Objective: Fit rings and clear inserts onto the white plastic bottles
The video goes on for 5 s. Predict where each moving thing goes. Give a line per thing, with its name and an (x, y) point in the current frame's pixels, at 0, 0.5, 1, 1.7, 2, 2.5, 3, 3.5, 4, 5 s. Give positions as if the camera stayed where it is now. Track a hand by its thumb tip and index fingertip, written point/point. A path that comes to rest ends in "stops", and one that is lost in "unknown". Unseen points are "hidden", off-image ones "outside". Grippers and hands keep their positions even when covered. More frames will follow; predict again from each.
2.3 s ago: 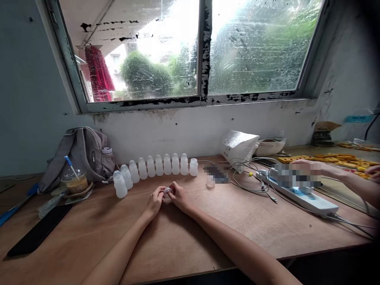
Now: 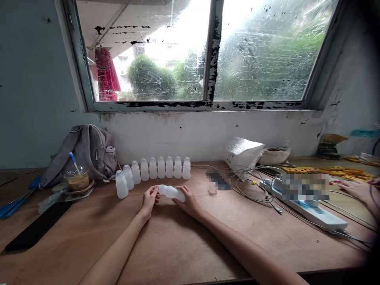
white plastic bottle: (175, 193) (177, 197) (179, 195) (178, 197) (179, 197) (180, 195) (180, 199) (179, 200) (166, 206) (172, 203)
white screw ring: (162, 190) (163, 194) (166, 191) (165, 194) (166, 194) (167, 191) (168, 196) (167, 194) (164, 189) (180, 196)
clear nipple insert: (158, 190) (158, 194) (159, 194) (160, 194) (161, 194) (162, 190) (161, 190) (160, 190) (164, 183) (184, 192)
clear dome cap: (213, 188) (213, 188) (213, 188) (213, 188) (213, 188) (213, 188) (213, 188) (213, 188) (213, 188) (187, 190)
left hand: (159, 186)/(160, 187) (160, 187)/(157, 197) (162, 190)/(163, 186) (159, 190)/(158, 186) (161, 192)/(158, 184) (164, 192)/(161, 185) (165, 192)/(164, 190) (167, 191)/(169, 191) (166, 189)/(167, 188) (178, 204)/(176, 197)
right hand: (175, 199)/(175, 189) (177, 201)/(174, 191) (179, 200)/(177, 189) (177, 203)/(175, 191) (178, 202)/(176, 191) (179, 200)/(178, 188) (177, 198)/(178, 196) (177, 196)/(177, 196) (210, 177)/(213, 179) (192, 188)/(188, 187)

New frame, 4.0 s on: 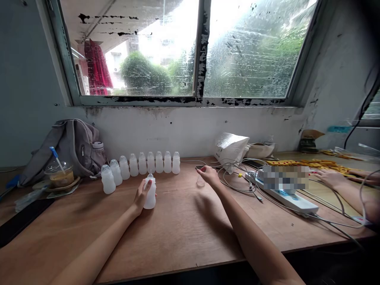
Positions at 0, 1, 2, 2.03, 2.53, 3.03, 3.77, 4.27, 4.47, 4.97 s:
white plastic bottle: (150, 196) (157, 194) (158, 194) (158, 194) (158, 195) (158, 196) (164, 189) (164, 187) (174, 177) (187, 164)
white screw ring: (150, 180) (166, 187) (168, 190) (168, 190) (168, 194) (167, 193) (170, 185) (164, 177) (174, 169) (187, 159)
clear nipple insert: (150, 175) (170, 183) hidden hidden hidden hidden hidden hidden hidden hidden
clear dome cap: (201, 181) (172, 181) (173, 187) (173, 187) (174, 193) (173, 193) (174, 181) (165, 173) (174, 165) (187, 155)
left hand: (152, 181)/(154, 180) (164, 195)/(162, 189) (165, 198)/(164, 191) (165, 198)/(164, 191) (165, 200)/(164, 194) (166, 200)/(164, 194) (164, 193)/(165, 187) (164, 198)/(164, 189) stops
right hand: (197, 169)/(200, 171) (177, 178)/(174, 178) (174, 177)/(180, 189) (175, 177)/(181, 189) (177, 181)/(180, 191) (177, 181)/(178, 192) (169, 182)/(170, 180) (163, 194)/(165, 188) (172, 184)/(175, 179) (183, 171)/(188, 167)

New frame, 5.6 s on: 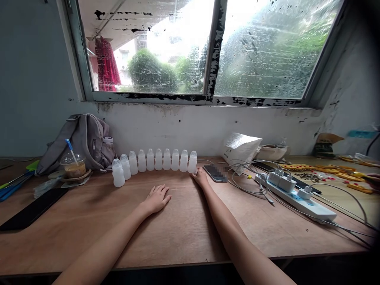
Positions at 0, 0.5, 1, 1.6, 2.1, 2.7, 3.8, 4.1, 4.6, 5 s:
white plastic bottle: (192, 164) (193, 164) (193, 164) (193, 164) (192, 162) (196, 163) (181, 175) (184, 174) stops
white screw ring: (194, 158) (194, 158) (194, 158) (194, 158) (193, 156) (196, 153) (176, 179) (180, 179) stops
left hand: (172, 196)/(169, 189) (172, 196)/(170, 189) (170, 192)/(169, 189) (147, 168)/(149, 168) (144, 169)/(145, 167) (146, 166)/(149, 166) (179, 184)/(176, 174) (182, 184)/(178, 175) stops
right hand: (192, 174)/(197, 169) (187, 180)/(186, 179) (178, 182)/(177, 183) (191, 172)/(192, 170) (189, 168)/(197, 164) (200, 162)/(191, 164) (185, 166)/(183, 169) (188, 166)/(187, 168) stops

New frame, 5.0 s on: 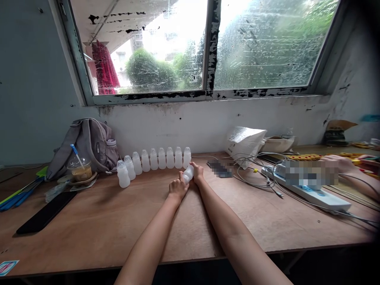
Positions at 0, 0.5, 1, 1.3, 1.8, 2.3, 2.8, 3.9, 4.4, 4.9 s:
white screw ring: (185, 177) (185, 174) (186, 171) (185, 171) (185, 172) (183, 171) (173, 174) (177, 172) (177, 174) (176, 176)
clear nipple insert: hidden (180, 176) (181, 172) (181, 172) (180, 173) (179, 172) hidden (173, 172) (172, 174) (172, 176)
clear dome cap: hidden (175, 180) (159, 173) (158, 173) (149, 171) (148, 174) stops
left hand: (188, 183)/(182, 174) (179, 178)/(171, 172) (165, 174)/(159, 169) (161, 175)/(154, 169) (154, 173)/(148, 167) (149, 176)/(145, 169) (170, 180)/(171, 169) (172, 178)/(171, 173) (170, 175)/(172, 178) (172, 176)/(172, 178)
right hand: (191, 163)/(190, 166) (196, 162)/(194, 165) (198, 161)/(196, 165) (198, 161)/(196, 165) (197, 161)/(196, 165) (196, 161)/(195, 165) (187, 164)/(186, 169) (192, 164)/(189, 168) (191, 163)/(187, 167) (189, 164)/(186, 168)

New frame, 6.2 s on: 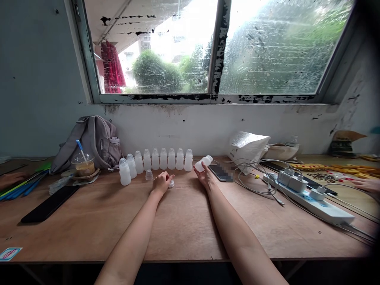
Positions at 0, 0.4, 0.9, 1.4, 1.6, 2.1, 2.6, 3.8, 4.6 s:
white screw ring: (171, 184) (170, 180) (171, 176) (175, 179) (175, 179) (176, 179) (178, 176) (198, 175) (198, 175)
left hand: (173, 175)/(169, 179) (175, 181)/(169, 175) (173, 177)/(169, 173) (173, 178)/(174, 175) (172, 178)/(174, 176) (171, 176)/(175, 177) (165, 171)/(166, 171) (167, 176)/(165, 170) (157, 172)/(151, 170)
right hand: (203, 162)/(200, 163) (197, 166)/(201, 166) (193, 170)/(197, 164) (175, 182)/(173, 175) (174, 182)/(173, 176) (174, 183)/(173, 178) (174, 178)/(176, 175) (186, 169)/(188, 160) (189, 155)/(191, 150)

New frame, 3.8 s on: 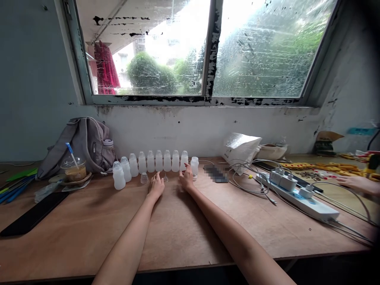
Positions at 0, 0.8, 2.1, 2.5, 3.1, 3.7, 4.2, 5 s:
white plastic bottle: (184, 161) (184, 164) (168, 182) (166, 181) (166, 182) (162, 184) (165, 184) (178, 178)
left hand: (163, 179)/(161, 172) (152, 175)/(147, 173) (161, 171)/(160, 173) unknown
right hand: (182, 171)/(184, 163) (185, 157)/(186, 152) (172, 189)/(170, 177) (173, 187)/(167, 177) (172, 188)/(167, 178) (169, 189)/(163, 178) (168, 191)/(168, 183) (177, 182)/(179, 178)

